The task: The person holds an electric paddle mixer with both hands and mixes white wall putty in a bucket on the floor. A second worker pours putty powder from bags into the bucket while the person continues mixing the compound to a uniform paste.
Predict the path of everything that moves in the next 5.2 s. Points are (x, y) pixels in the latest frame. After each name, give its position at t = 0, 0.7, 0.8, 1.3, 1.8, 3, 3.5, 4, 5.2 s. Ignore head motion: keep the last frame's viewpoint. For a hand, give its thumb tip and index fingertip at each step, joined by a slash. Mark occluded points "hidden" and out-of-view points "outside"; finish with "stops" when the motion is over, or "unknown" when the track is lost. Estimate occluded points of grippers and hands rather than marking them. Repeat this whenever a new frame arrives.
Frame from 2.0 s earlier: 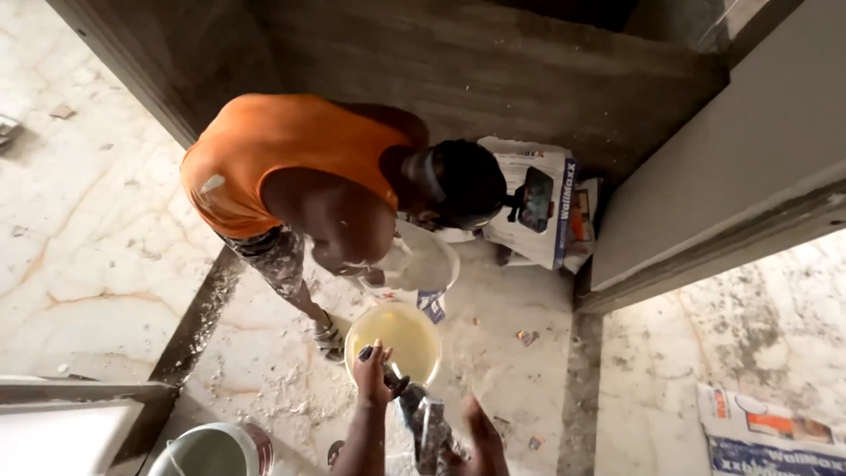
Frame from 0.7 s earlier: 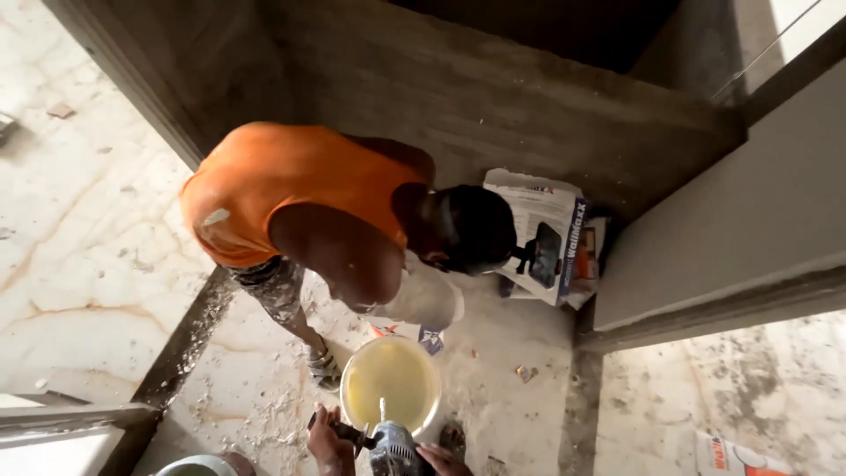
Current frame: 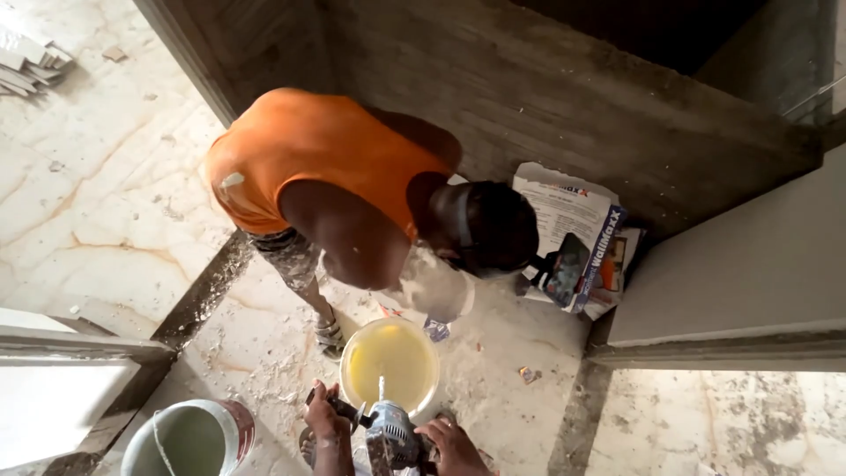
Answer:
electric paddle mixer: (391, 431) (384, 429) (384, 429) (382, 432) (393, 454) (392, 453) (393, 451) stops
left hand: (313, 380)/(325, 384) (310, 372)/(326, 376) (311, 371)/(322, 374) (311, 374)/(318, 377) (309, 416)/(322, 423) (307, 414)/(318, 420) (300, 419)/(319, 424) (297, 422)/(315, 427) (308, 422)/(323, 423)
right hand: (434, 455)/(418, 428) outside/(412, 421) outside/(421, 430) (405, 471)/(413, 434) outside/(429, 458) (433, 466)/(434, 461) (430, 464)/(437, 455) (431, 461)/(434, 453) (434, 462)/(448, 451)

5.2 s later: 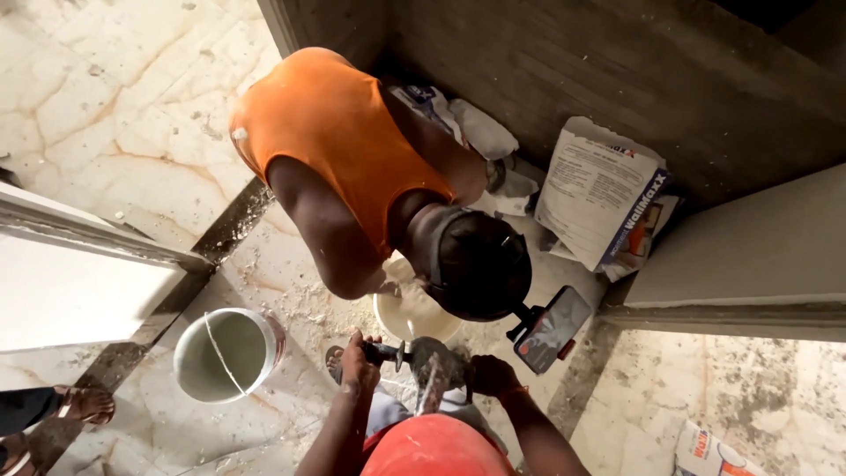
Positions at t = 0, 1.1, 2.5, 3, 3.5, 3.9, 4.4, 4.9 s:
electric paddle mixer: (432, 365) (460, 366) (434, 350) (431, 356) (426, 362) (421, 356) (432, 360) (427, 354)
left hand: (351, 329)/(363, 333) (381, 314)/(392, 319) (362, 296)/(378, 306) (355, 303)/(371, 309) (358, 305)/(370, 311) (341, 309)/(355, 319) (356, 304)/(368, 313) (342, 310)/(361, 318)
right hand: (464, 375)/(476, 369) (491, 379)/(501, 380) (472, 370)/(474, 369) (469, 380)/(472, 375) (467, 388)/(464, 377) (460, 367)/(462, 369) (466, 383)/(471, 380) (469, 375)/(474, 371)

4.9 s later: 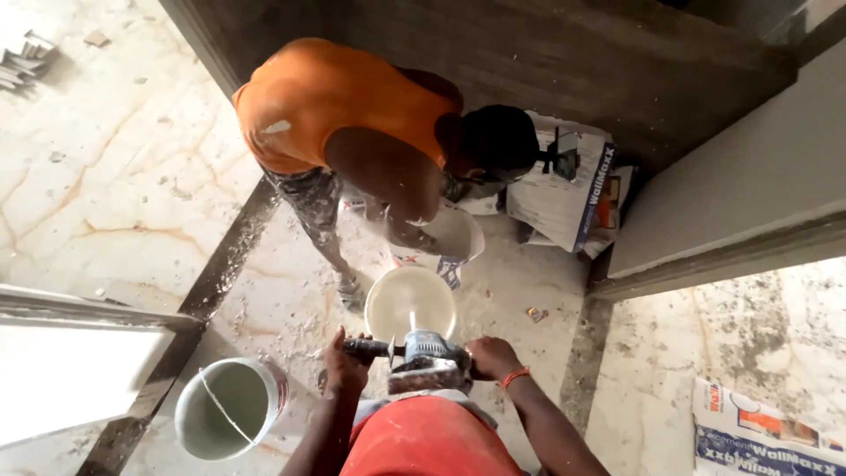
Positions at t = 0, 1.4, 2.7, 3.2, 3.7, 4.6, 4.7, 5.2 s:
electric paddle mixer: (427, 354) (429, 372) (426, 371) (429, 371) (423, 368) (423, 361) (428, 365) (432, 373)
right hand: (470, 365)/(474, 360) (473, 378)/(472, 372) (463, 381)/(466, 379) (464, 380)/(469, 383) (459, 378)/(460, 374) (456, 370)/(462, 362) (462, 370)/(469, 363) (475, 374)/(472, 370)

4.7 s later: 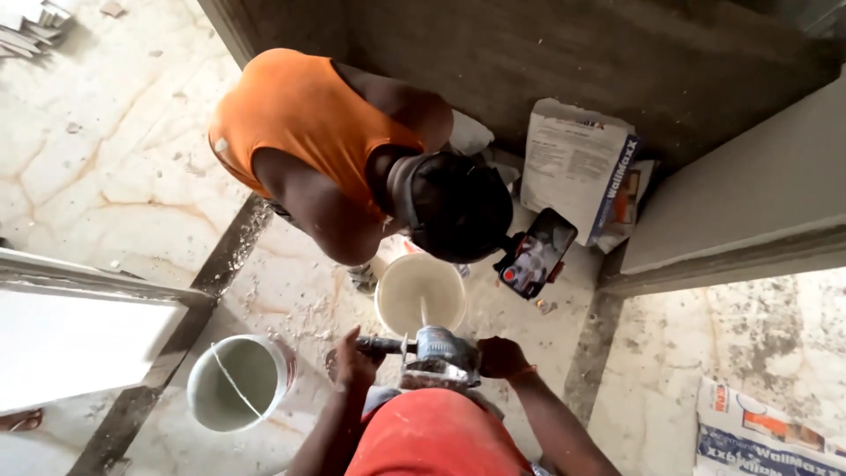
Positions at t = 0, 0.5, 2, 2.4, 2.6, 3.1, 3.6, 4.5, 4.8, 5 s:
left hand: (349, 332)/(363, 330) (363, 330)/(371, 335) (359, 313)/(370, 319) (354, 310)/(364, 322) (349, 313)/(357, 323) (359, 312)/(366, 321) (354, 318)/(359, 327) (353, 326)/(359, 332) (354, 320)/(359, 327) (359, 317)/(365, 325)
right hand: (474, 360)/(481, 353) (486, 364)/(483, 361) (494, 361)/(499, 358) (490, 366)/(492, 365) (481, 354)/(483, 352) (492, 362)/(497, 359) (484, 359)/(487, 354) (477, 364)/(481, 360) (480, 358)/(488, 355) (490, 362)/(495, 357)

